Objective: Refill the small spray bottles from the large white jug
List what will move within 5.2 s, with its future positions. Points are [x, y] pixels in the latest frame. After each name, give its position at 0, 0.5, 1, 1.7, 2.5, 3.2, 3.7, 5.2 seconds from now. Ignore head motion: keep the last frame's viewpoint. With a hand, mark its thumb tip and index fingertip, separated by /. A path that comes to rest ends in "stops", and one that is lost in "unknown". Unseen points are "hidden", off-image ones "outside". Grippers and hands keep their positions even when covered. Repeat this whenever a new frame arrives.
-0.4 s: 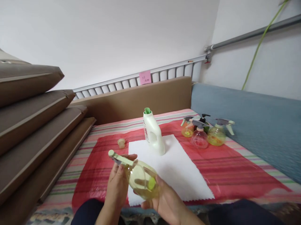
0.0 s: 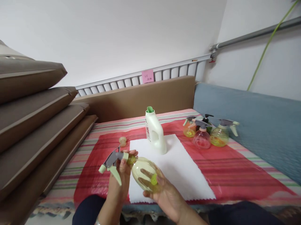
yellow-green clear spray bottle body: [146, 174] [163, 180] [166, 180] [150, 178] [143, 172] [145, 165] [148, 167] [148, 167]
grey and pale green trigger spray head: [113, 161] [99, 150] [135, 147] [136, 150] stops
large white jug with green spout: [155, 131] [155, 131] [155, 131] [155, 131] [155, 131] [175, 133] [200, 173] [192, 163]
left hand: [125, 157]/[127, 152] [113, 145]/[113, 142] [137, 151]/[134, 152] [154, 187]/[143, 165] [147, 176]/[139, 164] [149, 175]/[140, 158] [152, 176]/[145, 158] [153, 177]/[145, 157]
right hand: [157, 176]/[149, 163] [174, 177]/[166, 173] [178, 179]/[169, 174] [161, 173]/[149, 175] [161, 134]/[166, 129] [173, 128]/[178, 128] [185, 158]/[193, 156] [178, 157]/[181, 150]

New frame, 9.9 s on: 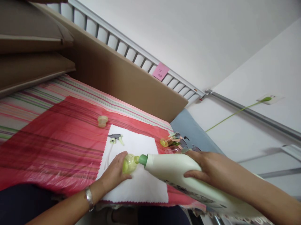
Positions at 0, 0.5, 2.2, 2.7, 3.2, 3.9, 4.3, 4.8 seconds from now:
yellow-green clear spray bottle body: [129, 164] [130, 164] [129, 164] [129, 164] [129, 164] [130, 164] [126, 163] [122, 167]
large white jug with green spout: [189, 178] [189, 178] [188, 177] [188, 177] [188, 176] [188, 176] [188, 190] [180, 154]
left hand: [129, 176]/[128, 153] [129, 176]/[129, 154] [129, 175]/[129, 153] [129, 175]/[129, 153] [129, 175]/[128, 153] [129, 175]/[128, 153] [127, 172]/[124, 152] [126, 173]/[120, 155]
right hand: [186, 171]/[187, 164] [185, 171]/[187, 163] [185, 169]/[185, 160] [185, 169]/[186, 160] [184, 168]/[185, 161] [184, 168]/[185, 162] [185, 176]/[184, 170] [192, 155]/[187, 157]

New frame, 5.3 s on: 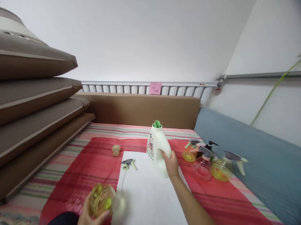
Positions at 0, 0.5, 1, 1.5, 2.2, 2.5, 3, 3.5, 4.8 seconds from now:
yellow-green clear spray bottle body: [102, 201] [91, 189] [98, 192] [106, 196] [140, 211] [142, 215] [149, 214] [152, 213] [150, 223]
grey and pale green trigger spray head: [128, 163] [128, 163] [127, 162] [147, 152] [180, 168] [154, 187] [167, 171] [168, 178] [153, 177]
left hand: [107, 207]/[95, 193] [98, 189]/[86, 180] unknown
right hand: [162, 151]/[167, 155] [169, 160]/[169, 157] [122, 164]/[124, 164] [142, 153]/[141, 153] [167, 182]/[167, 168] [145, 201]/[146, 186] [155, 190]/[157, 177] [158, 195]/[158, 183] [143, 193]/[147, 183]

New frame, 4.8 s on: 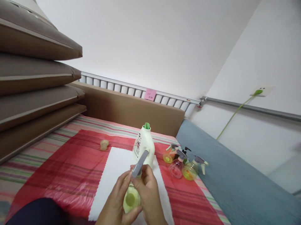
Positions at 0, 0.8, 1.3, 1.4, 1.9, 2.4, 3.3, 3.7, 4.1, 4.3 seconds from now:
grey and pale green trigger spray head: [140, 164] [135, 162] [137, 166] [137, 166] [135, 164] [149, 160] [143, 172] [140, 168] [134, 168] [136, 168]
left hand: [135, 204]/[133, 174] [132, 204]/[126, 172] [130, 210]/[125, 175] [131, 210]/[125, 175] [128, 206]/[126, 173] [130, 206]/[123, 167] [130, 209]/[131, 174] [130, 209]/[131, 174] [130, 208]/[130, 175] [129, 209]/[131, 178]
right hand: [132, 174]/[135, 168] [133, 175]/[133, 164] [134, 178]/[129, 168] [134, 177]/[131, 167] [132, 173]/[131, 162] [141, 169]/[138, 162] [132, 182]/[135, 167] [139, 178]/[132, 167] [132, 182]/[136, 171] [136, 177]/[131, 170]

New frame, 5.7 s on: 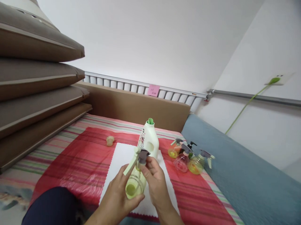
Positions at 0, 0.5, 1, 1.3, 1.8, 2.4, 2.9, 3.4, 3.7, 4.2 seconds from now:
yellow-green clear spray bottle body: [135, 184] [137, 188] [138, 189] [137, 187] [135, 179] [127, 176] [127, 176] [127, 175] [127, 179] [127, 179]
grey and pale green trigger spray head: [142, 156] [141, 156] [143, 153] [143, 154] [142, 153] [134, 159] [130, 161] stops
left hand: [136, 192]/[135, 164] [135, 196]/[135, 166] [138, 196]/[137, 165] [136, 196]/[132, 162] [136, 189]/[134, 163] [131, 183]/[126, 165] [131, 183]/[126, 165] [131, 178]/[128, 163] [125, 169]/[125, 162] [129, 166]/[129, 164]
right hand: [141, 165]/[140, 160] [140, 167]/[138, 158] [138, 166]/[138, 158] [142, 163]/[139, 155] [142, 162]/[139, 156] [131, 167]/[133, 160] [129, 170]/[130, 161] stops

